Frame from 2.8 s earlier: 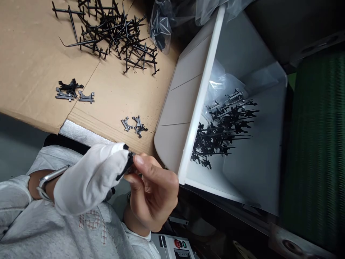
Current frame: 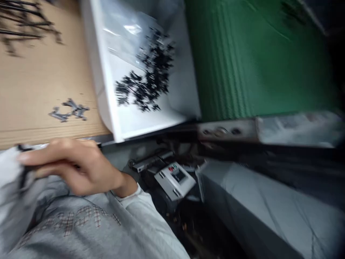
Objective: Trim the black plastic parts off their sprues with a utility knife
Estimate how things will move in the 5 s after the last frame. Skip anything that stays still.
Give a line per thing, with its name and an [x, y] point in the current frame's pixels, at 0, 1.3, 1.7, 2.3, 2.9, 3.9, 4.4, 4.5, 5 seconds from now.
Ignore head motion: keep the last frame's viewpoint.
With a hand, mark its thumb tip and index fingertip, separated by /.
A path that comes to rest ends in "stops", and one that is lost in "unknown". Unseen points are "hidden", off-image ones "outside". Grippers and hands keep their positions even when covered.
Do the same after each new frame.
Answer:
metal utility knife: [31, 175] hidden hidden [94, 142] [51, 163] [59, 156] [60, 154] [66, 148] [77, 136]
small black plastic part: hidden hidden hidden [46, 142] [37, 157] [43, 151] [45, 152] [44, 146] outside

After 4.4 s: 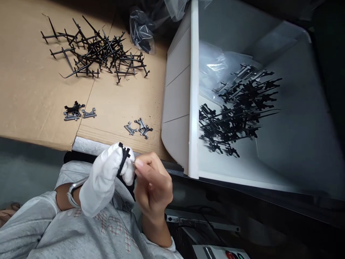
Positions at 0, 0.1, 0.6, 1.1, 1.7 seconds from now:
metal utility knife: [135, 165] [139, 162] [146, 154] [152, 158] [141, 162]
small black plastic part: [123, 158] [124, 152] [74, 107] hidden hidden
small black plastic part: [130, 129] [130, 129] [130, 129] [130, 129] [120, 127]
left hand: [121, 142]/[127, 174] [119, 138]/[123, 164] [72, 103]/[71, 108] [99, 110]/[103, 106] [121, 130]/[112, 132]
right hand: [135, 167]/[132, 163] [141, 167]/[145, 160] [144, 158]/[139, 153] [152, 164]/[147, 159] [143, 166]/[137, 161]

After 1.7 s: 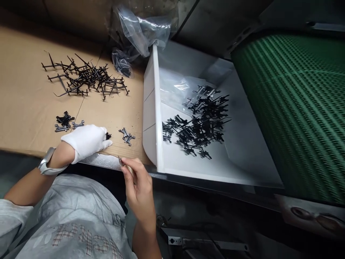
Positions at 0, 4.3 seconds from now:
metal utility knife: [121, 163] [118, 172]
small black plastic part: [107, 136] [115, 169]
left hand: [108, 138]/[100, 141] [117, 168]/[124, 168]
right hand: [124, 167]/[117, 161] [115, 178]/[116, 160]

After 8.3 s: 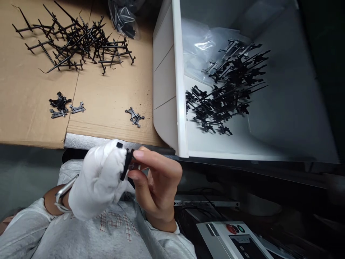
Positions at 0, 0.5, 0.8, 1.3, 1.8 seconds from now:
metal utility knife: [135, 167] [137, 165] [137, 157] [148, 158] [149, 162]
small black plastic part: [127, 158] [123, 156] [62, 103] [59, 104] hidden
right hand: [125, 171]/[132, 151] [131, 169]/[139, 151] [135, 157]/[133, 140] [147, 155]/[145, 142] [147, 159]/[147, 145]

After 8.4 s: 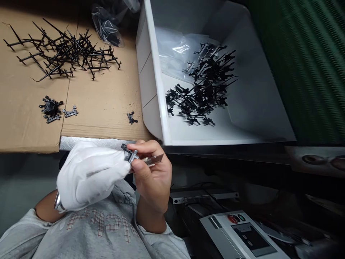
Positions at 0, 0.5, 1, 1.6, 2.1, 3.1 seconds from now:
metal utility knife: [147, 163] [142, 161] [135, 156] [130, 158] [133, 164] [138, 151]
small black plastic part: [130, 153] [127, 150] [96, 123] [54, 108] hidden hidden
small black plastic part: [132, 118] [132, 118] [132, 118] [132, 118] [132, 118] [133, 134]
right hand: [131, 158]/[124, 150] [129, 160]/[126, 144] [145, 142]/[140, 132] [137, 141]/[135, 138] [135, 149]/[137, 146] [133, 152]/[138, 140]

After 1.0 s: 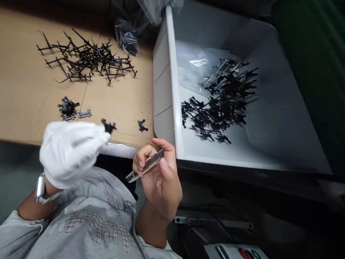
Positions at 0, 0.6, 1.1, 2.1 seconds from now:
metal utility knife: [146, 165] [139, 166] [141, 173] [147, 160]
small black plastic part: [108, 127] [69, 107] hidden hidden
small black plastic part: [142, 126] [142, 126] [142, 126] [146, 146]
left hand: [95, 137]/[106, 137] [71, 114]/[73, 108] [121, 115]/[128, 112] [142, 149]/[131, 150]
right hand: [157, 153]/[152, 142] [148, 150]/[146, 147] [145, 158]/[146, 154] [142, 160]/[148, 149]

